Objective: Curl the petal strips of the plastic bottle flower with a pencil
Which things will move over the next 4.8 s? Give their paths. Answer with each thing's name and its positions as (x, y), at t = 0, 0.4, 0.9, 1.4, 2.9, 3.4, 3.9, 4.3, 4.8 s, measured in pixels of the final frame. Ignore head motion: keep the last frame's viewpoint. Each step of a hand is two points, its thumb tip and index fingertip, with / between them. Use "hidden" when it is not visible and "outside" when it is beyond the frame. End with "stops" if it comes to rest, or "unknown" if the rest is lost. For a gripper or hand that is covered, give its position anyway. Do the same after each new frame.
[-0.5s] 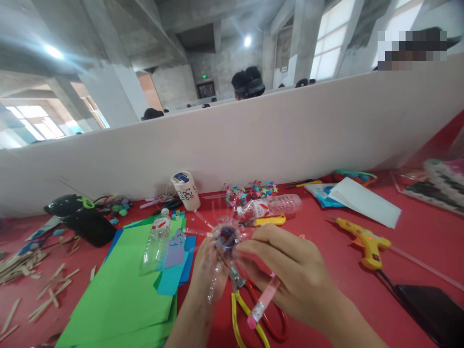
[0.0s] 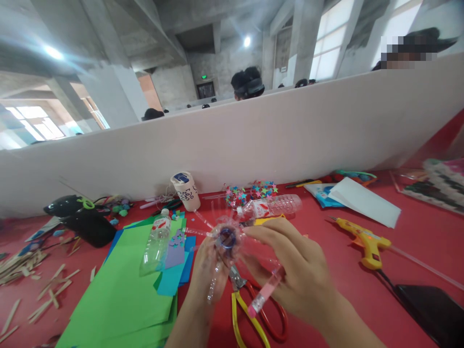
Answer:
pink pencil: (268, 288) (263, 295) (263, 293) (273, 294) (251, 284) (248, 285) (261, 291) (283, 300) (260, 285)
left hand: (221, 236)/(226, 227) (225, 238)/(227, 227) (233, 239)/(232, 224) (221, 234)/(225, 227) (220, 230)/(223, 225) (222, 230)/(225, 227) (220, 229)/(221, 224) stops
right hand: (251, 249)/(242, 237) (244, 256)/(237, 248) (250, 251)/(243, 255) (254, 253)/(241, 237) (243, 250)/(237, 237) (243, 246)/(240, 246) (247, 253)/(242, 231) (263, 248)/(255, 241) (247, 247)/(240, 230)

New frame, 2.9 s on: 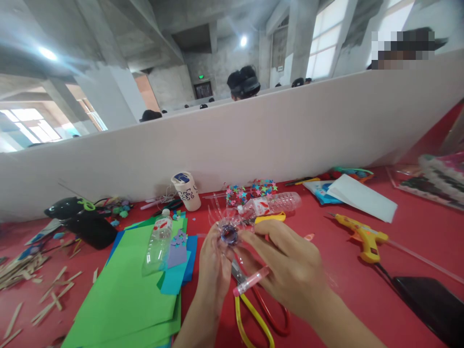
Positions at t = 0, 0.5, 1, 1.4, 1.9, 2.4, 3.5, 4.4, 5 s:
clear plastic bottle flower: (229, 235) (230, 234) (227, 234) (228, 234) (228, 233) (227, 233) (225, 231) (226, 233) (239, 240)
pink pencil: (254, 279) (252, 280) (265, 285) (287, 292) (263, 279) (257, 278) (297, 281) (325, 282) (308, 225)
left hand: (222, 228)/(225, 223) (224, 228)/(227, 226) (222, 227)/(223, 222) (219, 228)/(221, 222) (221, 229)/(222, 221) (220, 228)/(221, 223) (218, 233)/(211, 222) (218, 233)/(218, 223) (231, 236)/(237, 228)
right hand: (246, 246)/(240, 234) (246, 243)/(242, 242) (250, 249)/(245, 228) (266, 244)/(258, 237) (250, 243)/(243, 227) (248, 242)/(241, 230) (272, 237)/(263, 226) (290, 237)/(277, 231) (272, 225)/(266, 231)

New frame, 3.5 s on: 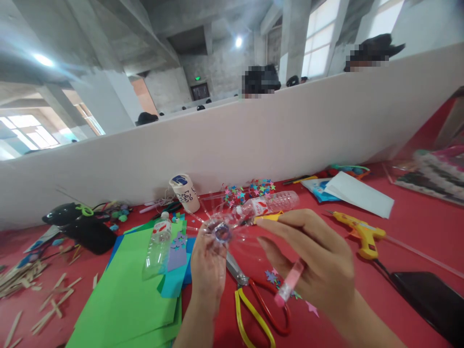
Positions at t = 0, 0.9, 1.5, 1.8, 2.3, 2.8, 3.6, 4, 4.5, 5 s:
clear plastic bottle flower: (222, 233) (223, 235) (237, 241) (241, 242) (242, 244) stops
pink pencil: (291, 280) (318, 280) (302, 224) (288, 232) (283, 237) (287, 241) (292, 239) (285, 240) (281, 238) (280, 238)
left hand: (215, 235)/(209, 224) (216, 235)/(215, 225) (229, 237)/(234, 229) (232, 240)/(240, 232) (233, 240)/(241, 232) stops
right hand: (267, 238)/(258, 226) (285, 237)/(271, 232) (268, 225)/(261, 231) (259, 235)/(253, 235) (259, 241)/(250, 234) (262, 248)/(248, 233) (263, 248)/(249, 237) (261, 248)/(252, 241) (257, 244)/(260, 253) (258, 243)/(254, 245)

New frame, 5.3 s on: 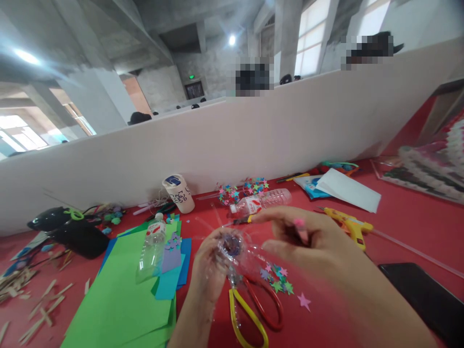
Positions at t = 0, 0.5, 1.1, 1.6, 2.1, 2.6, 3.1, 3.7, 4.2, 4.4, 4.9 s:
clear plastic bottle flower: (231, 245) (233, 245) (231, 246) (232, 244) (229, 244) (226, 242) (220, 237) (216, 234) (214, 232) (214, 230) (222, 235)
pink pencil: (301, 229) (273, 237) (276, 237) (273, 233) (286, 235) (284, 241) (287, 224) (274, 234) (277, 218) (290, 210) (294, 214)
left hand: (223, 239)/(233, 234) (226, 240)/(235, 235) (224, 240)/(232, 233) (226, 240)/(234, 234) (223, 240)/(231, 232) (219, 238)/(223, 231) (213, 234)/(217, 227) (209, 234)/(208, 232) (208, 232)/(206, 230) (208, 232)/(207, 231) (213, 235)/(217, 231)
right hand: (261, 238)/(252, 226) (251, 244)/(244, 243) (252, 249)/(245, 243) (251, 240)/(251, 247) (256, 241)/(248, 226) (260, 240)/(241, 234) (261, 223)/(250, 223) (253, 233)/(242, 234) (264, 220)/(250, 218) (273, 214)/(256, 210) (260, 220)/(259, 223)

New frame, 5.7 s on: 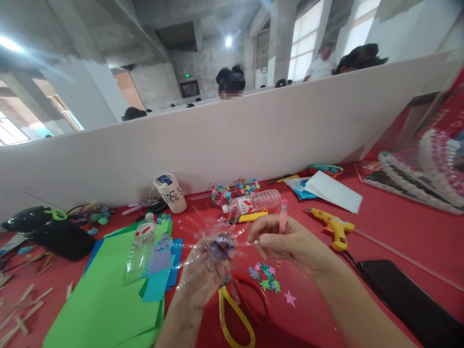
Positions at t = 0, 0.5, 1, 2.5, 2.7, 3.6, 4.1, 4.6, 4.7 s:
clear plastic bottle flower: (220, 247) (213, 243) (210, 243) (212, 242) (215, 243) (215, 241) stops
pink pencil: (283, 219) (270, 237) (265, 233) (263, 234) (253, 244) (255, 233) (257, 230) (254, 241) (254, 241)
left hand: (217, 241)/(224, 233) (213, 236)/(217, 235) (209, 235)/(212, 228) (212, 235)/(219, 235) (214, 238)/(220, 236) (212, 236)/(214, 230) (213, 236)/(212, 230) stops
right hand: (258, 240)/(250, 241) (239, 260)/(235, 256) (235, 257)/(237, 258) (242, 253)/(237, 247) (235, 252)/(233, 253) (229, 245)/(228, 248) (231, 240)/(229, 244) (230, 244)/(228, 257) (231, 243)/(229, 257)

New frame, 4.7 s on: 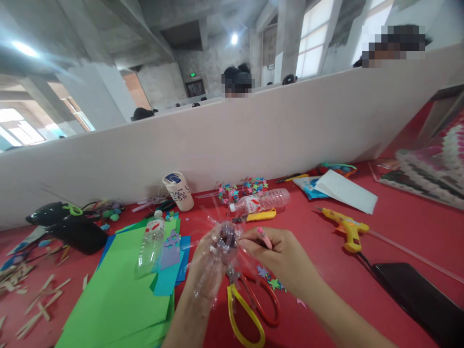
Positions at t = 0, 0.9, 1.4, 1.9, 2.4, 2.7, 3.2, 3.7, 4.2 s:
pink pencil: (265, 239) (276, 234) (301, 229) (276, 223) (283, 229) (275, 227) (265, 232) (268, 228) (276, 228)
right hand: (242, 241)/(240, 254) (248, 246)/(243, 242) (266, 240)/(259, 234) (251, 238)/(248, 236) (255, 248)/(252, 246) (254, 245)/(250, 244) (242, 246)/(241, 242) (245, 239)/(243, 244) (249, 241)/(246, 243)

